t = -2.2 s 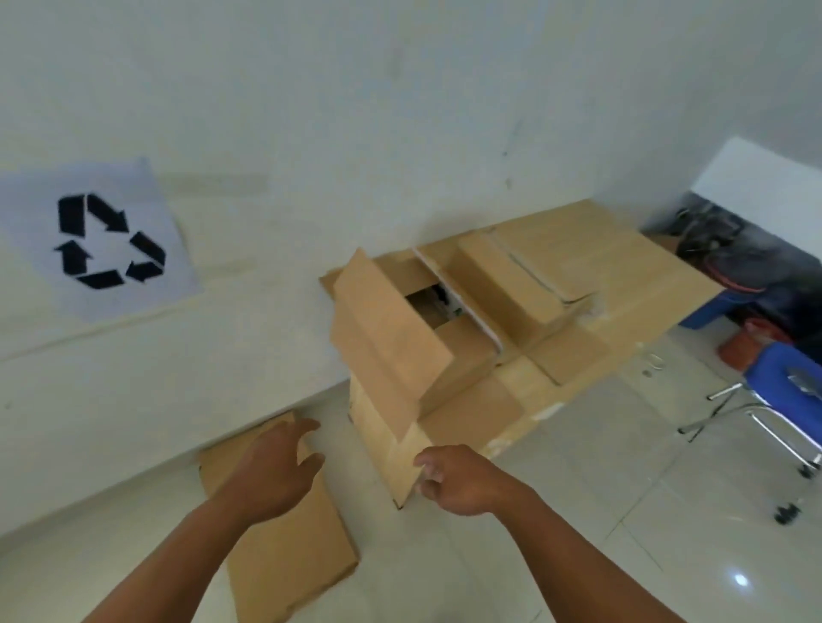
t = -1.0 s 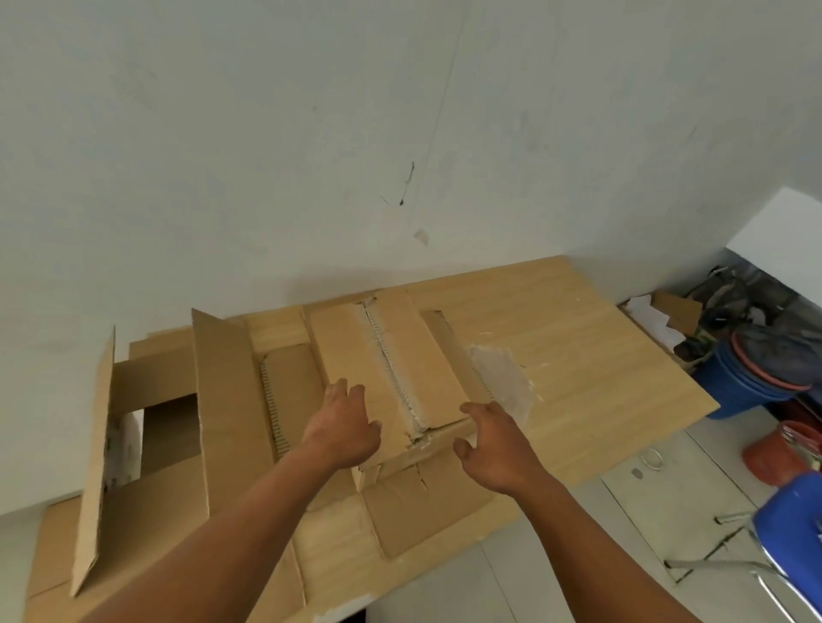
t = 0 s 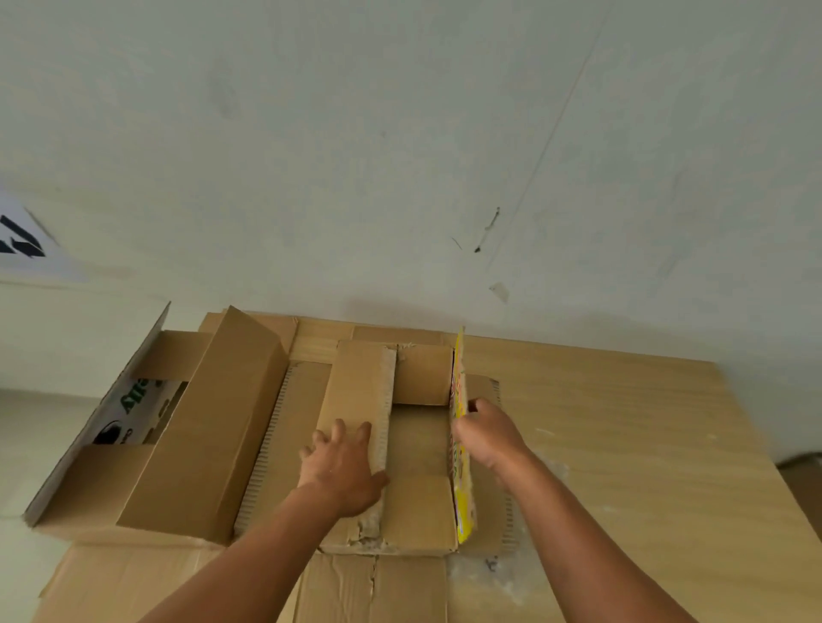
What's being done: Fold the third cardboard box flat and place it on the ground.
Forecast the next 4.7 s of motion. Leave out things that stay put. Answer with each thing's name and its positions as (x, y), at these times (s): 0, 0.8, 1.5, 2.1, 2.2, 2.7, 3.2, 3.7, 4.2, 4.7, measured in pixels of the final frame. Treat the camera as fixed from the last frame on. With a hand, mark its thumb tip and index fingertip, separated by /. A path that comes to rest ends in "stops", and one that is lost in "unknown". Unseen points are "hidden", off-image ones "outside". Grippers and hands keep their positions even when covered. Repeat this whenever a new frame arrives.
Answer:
cardboard box with yellow printed interior: (396, 447) (387, 450) (390, 447) (392, 445) (393, 447) (396, 443) (401, 437) (401, 441) (436, 460) (491, 507)
left hand: (392, 470)/(366, 419) (273, 469)/(300, 373) (323, 440)/(292, 400) (328, 460)/(296, 393) (328, 461)/(297, 393) (334, 472)/(312, 385) (321, 474)/(331, 389) (326, 486)/(343, 397) (381, 539)/(459, 467) (479, 554)/(497, 476)
right hand: (463, 433)/(456, 415) (451, 459)/(435, 425) (403, 464)/(407, 477) (414, 396)/(411, 403) (416, 396)/(419, 404) (419, 366)/(422, 354) (452, 360)/(463, 321) (463, 449)/(489, 378) (469, 372)/(500, 367) (548, 470)/(555, 393)

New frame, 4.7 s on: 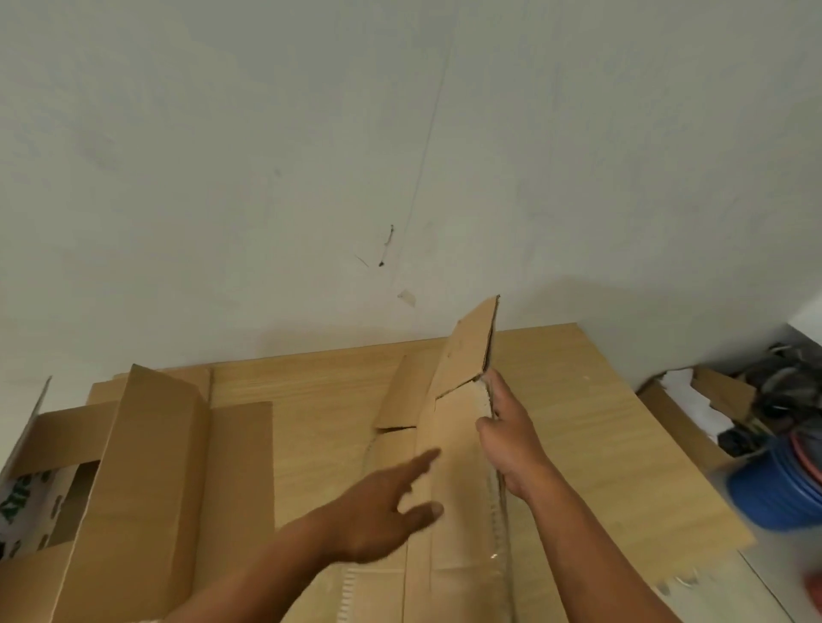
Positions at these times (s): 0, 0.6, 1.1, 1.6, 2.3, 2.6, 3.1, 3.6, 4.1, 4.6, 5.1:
cardboard box with yellow printed interior: (443, 482) (443, 433) (407, 468) (401, 473) (398, 473) (398, 471) (397, 475) (401, 480) (407, 485) (376, 475) outside
left hand: (445, 503)/(443, 440) (358, 402)/(371, 407) (336, 461)/(312, 435) (360, 465)/(333, 418) (398, 460)/(375, 430) (396, 463)/(376, 428) (350, 484)/(305, 474) (353, 501)/(310, 492) (342, 499)/(316, 477) (300, 486)/(271, 458) outside
right hand: (480, 425)/(471, 363) (529, 395)/(527, 338) (483, 443)/(471, 401) (441, 439)/(439, 404) (402, 456)/(400, 420) (422, 452)/(431, 417) (438, 446)/(465, 428) (457, 450)/(457, 421) (459, 448)/(459, 413) (446, 440)/(443, 398) (223, 582)/(225, 497)

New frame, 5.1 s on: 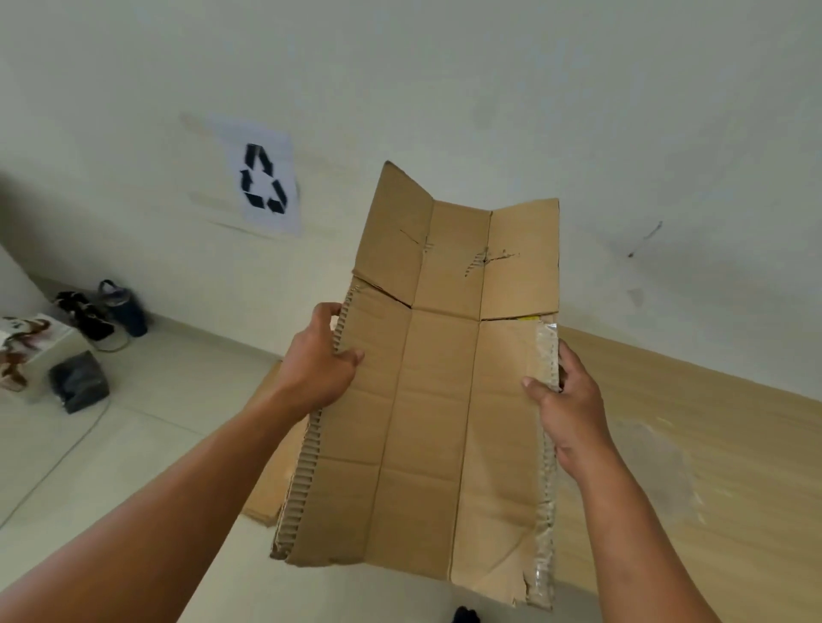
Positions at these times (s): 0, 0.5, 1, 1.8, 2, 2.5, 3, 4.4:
cardboard box with yellow printed interior: (434, 385) (224, 350) (164, 319) (235, 402) (252, 417) (268, 421) (266, 424) (272, 410)
left hand: (360, 346)/(344, 307) (179, 310)/(164, 272) (131, 295)/(134, 276) (205, 387)/(215, 378) (223, 405)/(231, 397) (234, 413)/(240, 409) (256, 418)/(267, 392) (184, 332)/(206, 321)
right hand: (526, 379)/(541, 333) (305, 322)/(321, 281) (235, 307)/(253, 286) (275, 420)/(275, 408) (289, 435)/(286, 424) (299, 437)/(303, 435) (279, 429)/(295, 406) (223, 367)/(220, 371)

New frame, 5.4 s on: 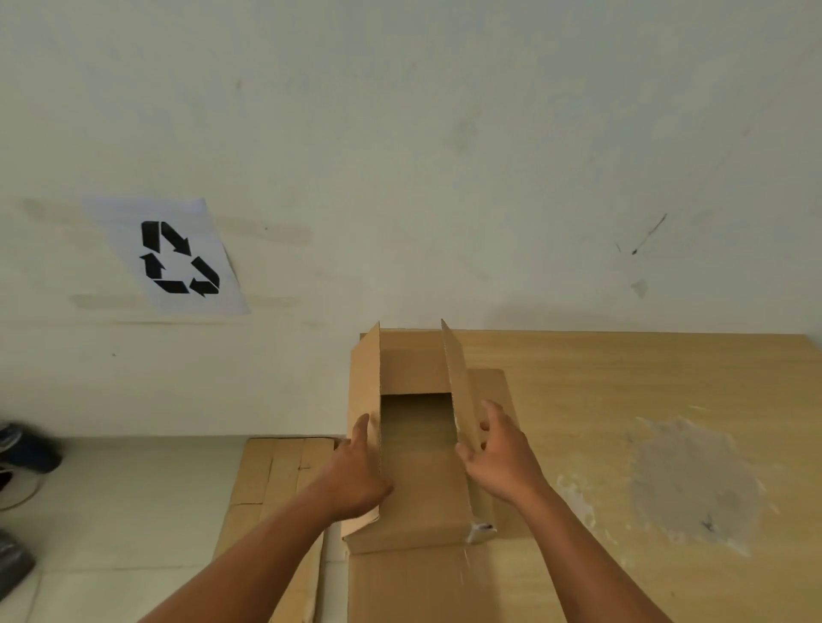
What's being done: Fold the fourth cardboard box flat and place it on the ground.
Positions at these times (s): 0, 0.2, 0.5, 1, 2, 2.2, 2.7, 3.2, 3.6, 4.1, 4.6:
cardboard box with white printed interior: (417, 443) (427, 434) (434, 435) (432, 437) (435, 432) (437, 432) (450, 428) (460, 419) (501, 445) (480, 435) (489, 465)
left hand: (394, 480)/(367, 407) (363, 473)/(357, 396) (365, 466)/(356, 391) (371, 442)/(339, 405) (355, 516)/(352, 414) (355, 511)/(358, 412) (374, 489)/(395, 394) (463, 505)/(508, 417) (513, 451)/(501, 416) (408, 419)/(404, 413) (423, 462)/(402, 435)
right hand: (457, 442)/(482, 394) (498, 433)/(506, 388) (516, 466)/(478, 416) (464, 457)/(472, 487) (477, 357)/(479, 315) (487, 362)/(490, 326) (515, 396)/(506, 349) (492, 346)/(539, 321) (538, 400)/(551, 344) (550, 424)/(551, 372) (554, 457)/(545, 421)

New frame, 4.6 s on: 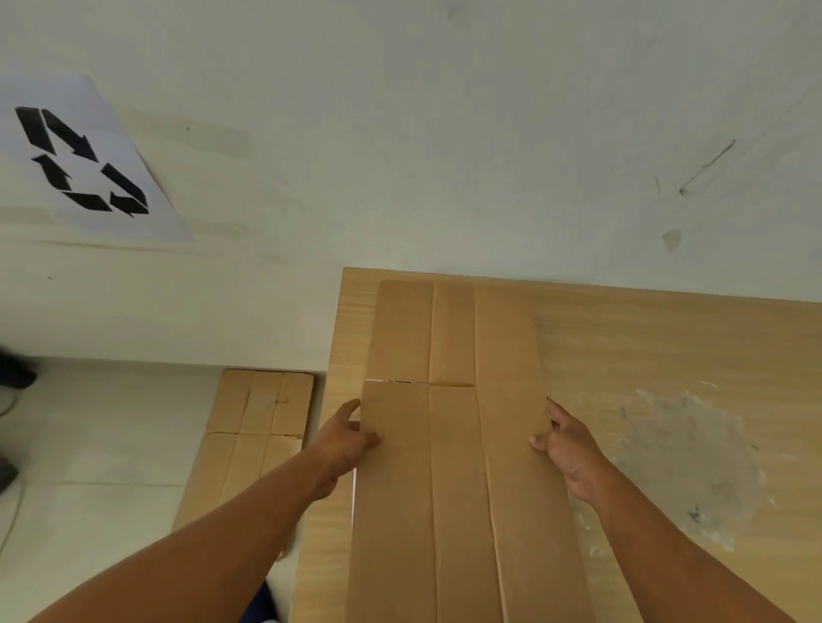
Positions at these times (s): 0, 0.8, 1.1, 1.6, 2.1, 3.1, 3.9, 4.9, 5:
cardboard box with white printed interior: (456, 443) (431, 420) (431, 411) (430, 413) (430, 422) (370, 471) (96, 534) (232, 470) (238, 467)
left hand: (379, 437)/(361, 400) (408, 398)/(392, 353) (416, 385)/(409, 348) (413, 383)/(405, 349) (390, 394)/(345, 359) (287, 464)/(268, 449) (14, 533)/outside (188, 471)/(188, 464) (194, 465)/(192, 458)
right hand: (533, 441)/(529, 397) (450, 394)/(470, 354) (442, 391)/(460, 360) (443, 389)/(468, 361) (471, 406)/(504, 383) (441, 420)/(449, 392) (200, 528)/(176, 491) (275, 470)/(270, 455) (280, 466)/(281, 450)

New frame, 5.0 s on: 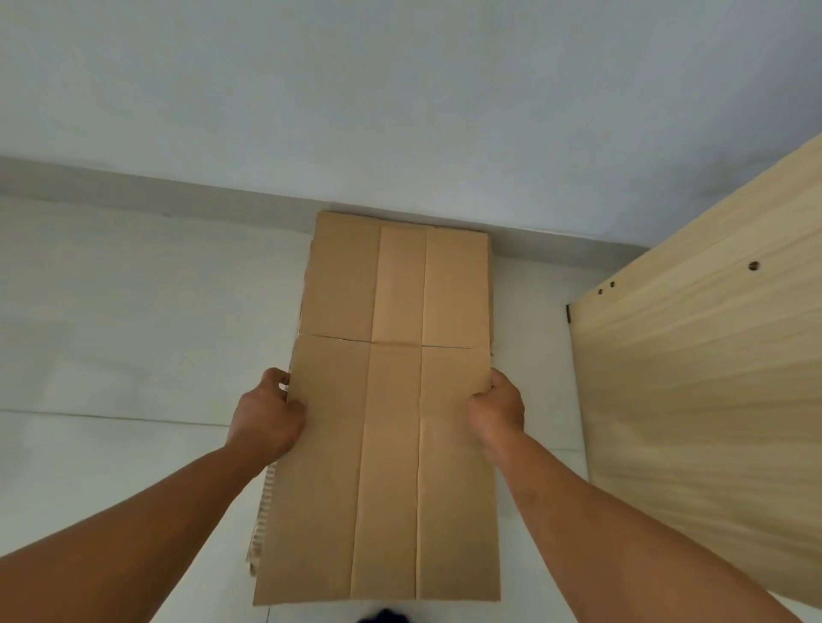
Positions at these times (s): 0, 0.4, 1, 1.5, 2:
left hand: (300, 392)/(290, 377) (315, 378)/(288, 352) (333, 410)/(296, 390) (341, 404)/(314, 333) (364, 462)/(376, 364)
right hand: (482, 403)/(470, 371) (479, 377)/(488, 352) (454, 387)/(489, 359) (441, 395)/(473, 336) (404, 432)/(405, 353)

